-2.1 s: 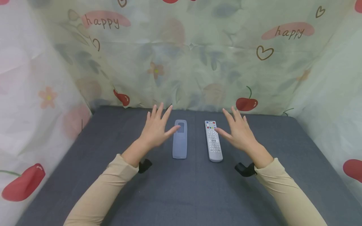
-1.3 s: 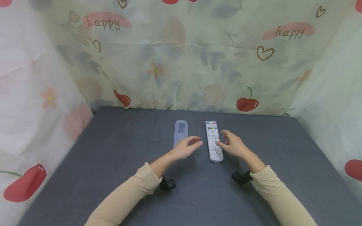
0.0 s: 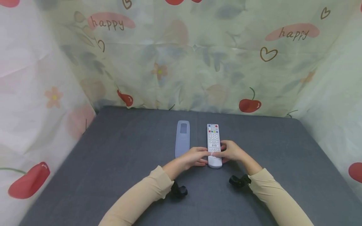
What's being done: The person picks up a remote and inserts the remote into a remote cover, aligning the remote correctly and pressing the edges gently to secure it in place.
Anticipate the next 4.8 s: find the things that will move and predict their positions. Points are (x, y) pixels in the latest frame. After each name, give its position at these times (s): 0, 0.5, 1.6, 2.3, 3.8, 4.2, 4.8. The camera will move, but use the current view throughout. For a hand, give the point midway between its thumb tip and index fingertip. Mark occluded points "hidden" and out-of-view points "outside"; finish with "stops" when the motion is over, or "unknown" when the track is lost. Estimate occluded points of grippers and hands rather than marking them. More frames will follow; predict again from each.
white remote control: (214, 146) (207, 142) (197, 136) (196, 136) (199, 131) (196, 140) (195, 145)
left hand: (208, 150) (202, 144) (192, 135) stops
right hand: (214, 147) (209, 144) (201, 137) stops

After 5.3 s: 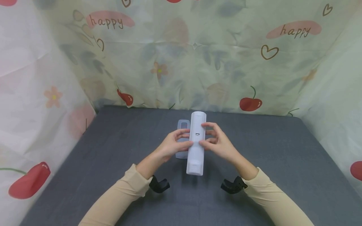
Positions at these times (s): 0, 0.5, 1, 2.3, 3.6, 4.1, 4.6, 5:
white remote control: (196, 143) (197, 142) (197, 142) (199, 143) (204, 138) (210, 129) (217, 118) (222, 114)
translucent silicone remote cover: (183, 139) (183, 139) (183, 139) (183, 140) (184, 135) (187, 139) (189, 144) (191, 146)
left hand: (191, 135) (192, 135) (191, 134) (179, 135) (180, 127) (184, 130) (186, 131) (188, 132)
right hand: (200, 132) (202, 133) (201, 134) (203, 135) (208, 131) (213, 123) (221, 115) (226, 113)

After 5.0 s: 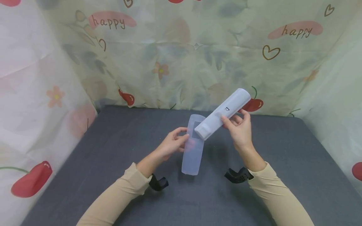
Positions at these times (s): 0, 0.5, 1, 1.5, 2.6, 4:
white remote control: (223, 114) (224, 114) (221, 115) (220, 115) (212, 117) (204, 123)
translucent silicone remote cover: (194, 145) (195, 145) (195, 144) (194, 145) (192, 149) (191, 155)
right hand: (227, 113) (228, 113) (226, 115) (225, 115) (214, 115) (205, 118)

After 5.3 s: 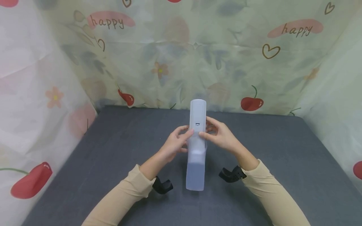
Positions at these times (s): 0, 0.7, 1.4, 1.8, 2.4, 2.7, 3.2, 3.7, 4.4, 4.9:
white remote control: (197, 131) (193, 127) (196, 124) (199, 123) (203, 128) (205, 127) (202, 129) (200, 132) (200, 132) (198, 135)
translucent silicone remote cover: (196, 159) (194, 154) (197, 152) (196, 151) (197, 153) (199, 151) (196, 153) (195, 155) (195, 154) (197, 157)
left hand: (191, 128) (189, 123) (192, 120) (195, 120) (196, 123) (192, 130) (191, 131) (191, 130) (190, 129) (194, 121)
right hand: (200, 124) (202, 136) (204, 128) (205, 123) (208, 114) (210, 113) (206, 114) (204, 117) (204, 117) (201, 121)

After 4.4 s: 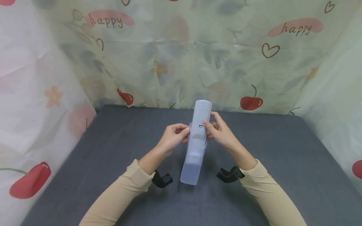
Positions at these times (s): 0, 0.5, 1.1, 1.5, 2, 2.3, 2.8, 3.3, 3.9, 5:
left hand: (190, 129) (194, 121) (189, 119) (189, 117) (191, 118) (192, 118) (193, 117) (197, 122) (192, 129) (192, 128)
right hand: (203, 117) (200, 120) (201, 137) (202, 136) (203, 134) (204, 132) (204, 132) (205, 118) (209, 116) (204, 117)

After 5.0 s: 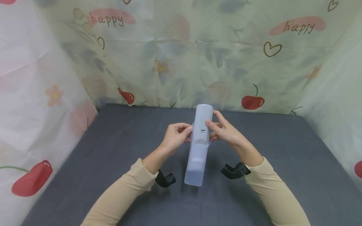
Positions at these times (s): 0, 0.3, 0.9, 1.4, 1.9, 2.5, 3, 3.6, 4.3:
white remote control: (201, 137) (199, 138) (197, 137) (194, 135) (194, 136) (196, 137) (197, 138) (195, 139) (198, 144)
left hand: (193, 128) (192, 127) (195, 128) (189, 122) (190, 116) (193, 117) (193, 118) (193, 119) (196, 123)
right hand: (205, 116) (204, 117) (203, 120) (201, 133) (203, 132) (205, 131) (205, 128) (202, 129) (203, 122)

